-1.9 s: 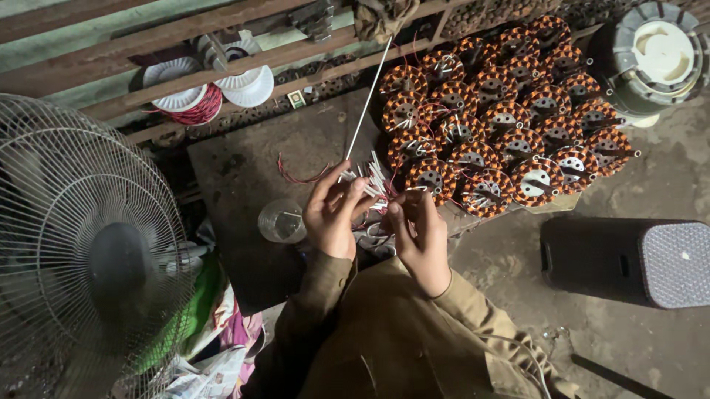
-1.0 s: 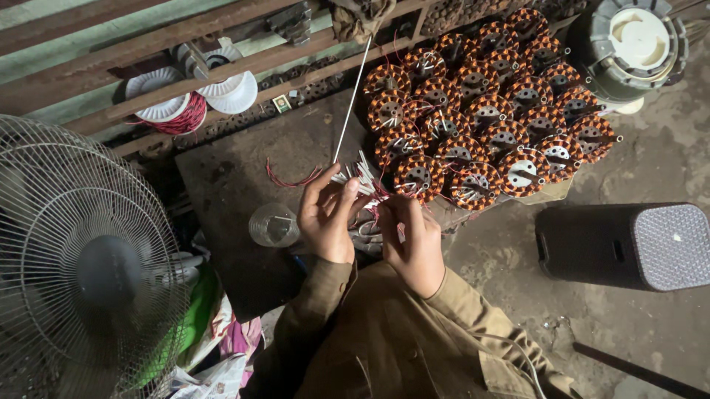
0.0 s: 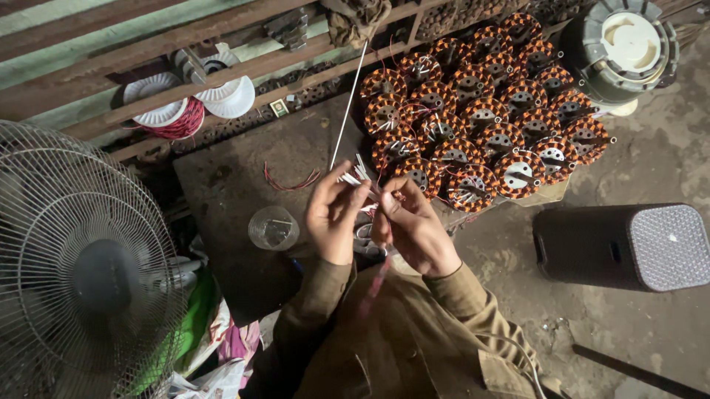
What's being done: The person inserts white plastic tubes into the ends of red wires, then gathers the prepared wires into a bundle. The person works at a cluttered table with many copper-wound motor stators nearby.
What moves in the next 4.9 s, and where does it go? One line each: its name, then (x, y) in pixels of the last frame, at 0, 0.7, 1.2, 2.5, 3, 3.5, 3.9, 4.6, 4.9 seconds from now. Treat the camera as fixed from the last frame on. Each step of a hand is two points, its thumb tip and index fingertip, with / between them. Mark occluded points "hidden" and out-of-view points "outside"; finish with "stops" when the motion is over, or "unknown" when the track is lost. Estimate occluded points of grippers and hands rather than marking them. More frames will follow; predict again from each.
long white plastic tube: (348, 105) (348, 105) (348, 105) (348, 105) (348, 105) (325, 94) (348, 172) (351, 184) (354, 193)
red wire with white sleeve: (380, 266) (388, 236) (380, 202) (369, 201) hidden hidden hidden hidden hidden
left hand: (362, 189)/(344, 162) (359, 188)/(343, 161) (371, 190)/(351, 165) (251, 209)/(249, 206) (289, 168)/(292, 166) (335, 197)/(334, 193) (330, 259)/(325, 255) (287, 221)/(287, 218) (292, 220)/(291, 217)
right hand: (389, 194)/(382, 194) (390, 203)/(394, 186) (393, 214)/(393, 209) (366, 203)/(374, 186) (354, 210)/(357, 205) (345, 202)/(344, 205) (424, 102)/(409, 101) (373, 211)/(370, 219) (380, 228)/(374, 237)

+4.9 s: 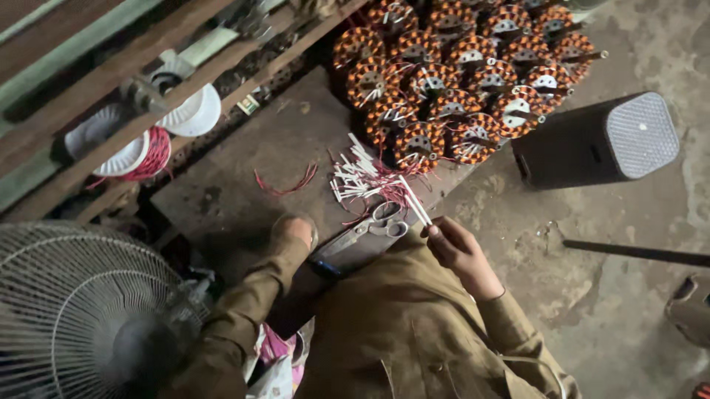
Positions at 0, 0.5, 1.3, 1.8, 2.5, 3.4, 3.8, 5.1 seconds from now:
long white plastic tube: (423, 217) (455, 217) (501, 193) (461, 221) (501, 288) (542, 309) (512, 253) (393, 210)
short white tube piece: hidden hidden (317, 225) (433, 186) (436, 222) (473, 249) (438, 224) (380, 200)
left hand: (310, 227)/(307, 224) (316, 213)/(307, 214) (325, 226)/(315, 212) (445, 215)/(428, 191) (438, 230)/(418, 208) (475, 251)/(460, 231) (442, 229)/(421, 212) (383, 211)/(366, 188)
right hand: (433, 229)/(425, 238) (462, 231)/(455, 240) (508, 205)/(501, 205) (484, 235)/(478, 238) (501, 256)/(500, 259) (535, 287)/(526, 287) (559, 264)/(539, 281) (403, 224)/(397, 226)

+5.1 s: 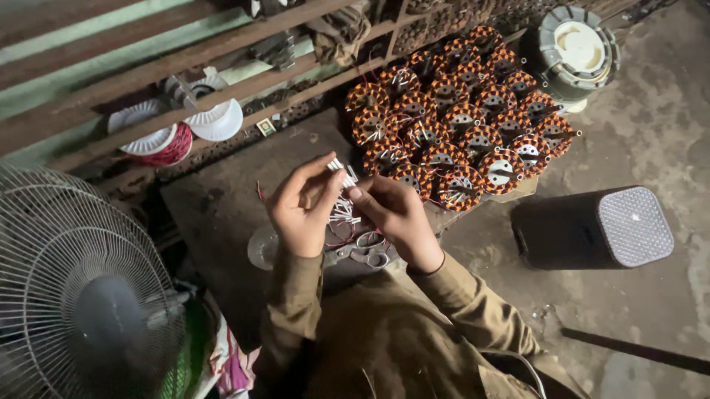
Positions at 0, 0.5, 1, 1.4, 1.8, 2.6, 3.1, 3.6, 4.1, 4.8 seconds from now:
long white plastic tube: (351, 186) (222, 251) (200, 323) (222, 292) (299, 175) (353, 155) (365, 142) (388, 163) (386, 187) (386, 187)
metal scissors: (346, 252) (346, 252) (337, 257) (353, 258) (373, 251) (331, 194) (345, 181) (364, 201) (368, 257) (348, 259)
short white tube piece: (337, 168) (133, 278) (120, 392) (150, 351) (247, 215) (311, 176) (330, 159) (343, 173) (260, 248) (265, 242)
left hand: (338, 178)/(327, 156) (154, 272)/(144, 269) (130, 381)/(135, 386) (163, 342)/(158, 340) (248, 215)/(250, 211) (312, 177)/(311, 182) (334, 159)/(330, 170) (343, 164)/(339, 167) (267, 242)/(261, 243) (277, 240)/(270, 241)
right hand: (354, 193)/(351, 200) (377, 237)/(370, 222) (372, 269)/(349, 247) (371, 268)/(375, 253) (390, 280)/(385, 259) (338, 244)/(344, 206) (356, 227)/(355, 201) (375, 236)/(375, 231) (380, 267)/(380, 260) (361, 268)/(357, 245)

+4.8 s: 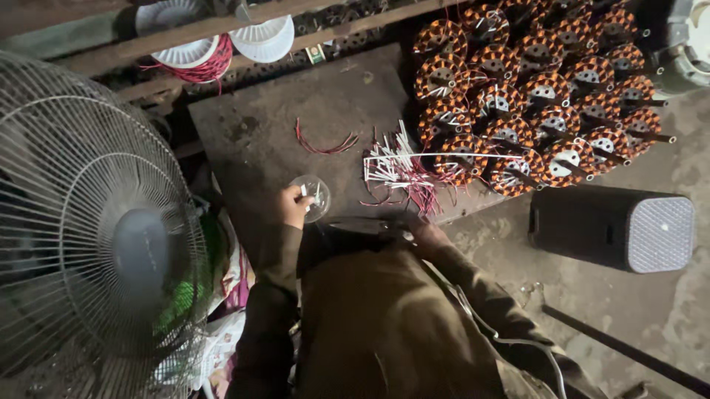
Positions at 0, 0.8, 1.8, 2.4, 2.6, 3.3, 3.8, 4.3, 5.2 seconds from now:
long white plastic tube: (438, 155) (468, 165) (485, 169) (492, 184) (508, 188) (523, 168) (530, 177) (460, 226) (434, 267)
short white tube piece: (304, 195) (328, 209) (385, 159) hidden hidden hidden hidden (468, 175) (437, 229)
left hand: (317, 196)/(309, 195) (335, 208)/(326, 195) (380, 158)/(344, 127) (415, 231)/(418, 213) (428, 270)/(435, 240) (389, 151)/(379, 136) (396, 156)/(366, 132) (463, 177)/(456, 151) (430, 228)/(423, 205)
right hand: (399, 241)/(398, 216) (424, 160)/(421, 156) (520, 192)/(500, 201) (573, 167)/(554, 167) (586, 165)/(566, 172) (648, 197)/(628, 189) (658, 201)/(642, 193) (524, 234)/(517, 239) (477, 267)/(466, 274)

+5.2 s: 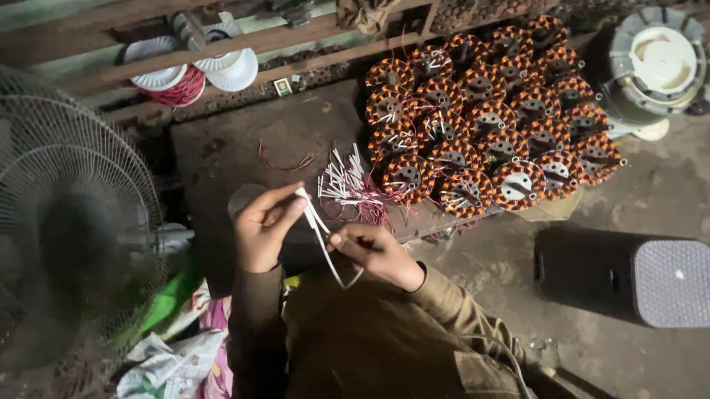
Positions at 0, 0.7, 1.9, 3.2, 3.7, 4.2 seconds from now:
long white plastic tube: (330, 257) (243, 198) (209, 161) (285, 106) (322, 115) (323, 115)
metal scissors: (327, 232) (327, 232) (327, 232) (329, 214) (310, 153) (305, 151)
short white tube piece: (307, 207) (213, 159) (154, 150) (233, 107) (266, 114) (267, 113)
left hand: (298, 204)/(294, 185) (206, 156)/(204, 137) (171, 158)/(172, 152) (238, 115)/(244, 104) (268, 120)/(273, 112) (270, 119)/(274, 115)
right hand: (336, 241)/(332, 252) (262, 238)/(260, 226) (346, 231)/(345, 213) (324, 247)/(334, 240) (297, 198)/(318, 174) (290, 193)/(319, 165)

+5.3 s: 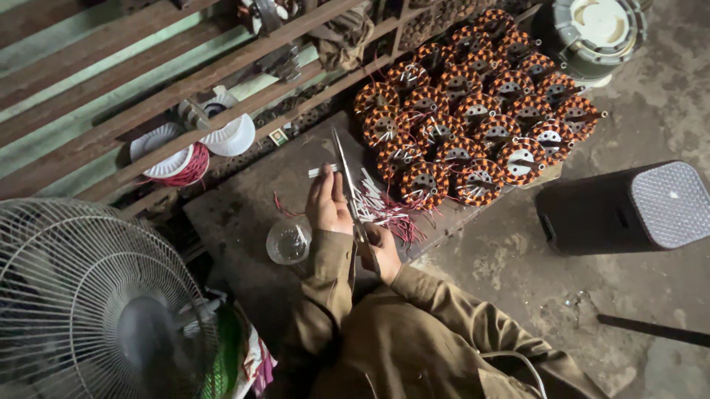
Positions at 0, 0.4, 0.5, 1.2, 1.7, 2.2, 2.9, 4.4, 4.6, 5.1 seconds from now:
long white plastic tube: (328, 185) (318, 194) (318, 194) (318, 194) (304, 180) (207, 156) hidden (212, 116) stops
metal scissors: (353, 201) (363, 243) (365, 249) (358, 255) (367, 256) stops
small bunch of red wires: (284, 209) (284, 209) (284, 209) (284, 209) (284, 209) (284, 209) (284, 209) (326, 209) (331, 215) (330, 200)
short white tube piece: (321, 171) (267, 229) (268, 240) (276, 239) (266, 267) (253, 281) (249, 287) (323, 227) (322, 225) (301, 202)
left hand: (326, 175)/(324, 167) (274, 225)/(273, 221) (275, 236)/(273, 235) (286, 236)/(279, 234) (272, 264)/(254, 253) (258, 279)/(241, 270) (252, 284)/(239, 276) (327, 229)/(320, 217) (325, 228)/(318, 215) (304, 207)/(299, 195)
right hand: (356, 244)/(355, 238) (371, 266)/(376, 262) (377, 269)/(382, 266) (368, 263)/(369, 247) (328, 205)/(333, 201) (235, 182)/(234, 183) (283, 193)/(283, 192) (342, 213)/(333, 205) (342, 216)/(336, 209) (334, 205)/(336, 205)

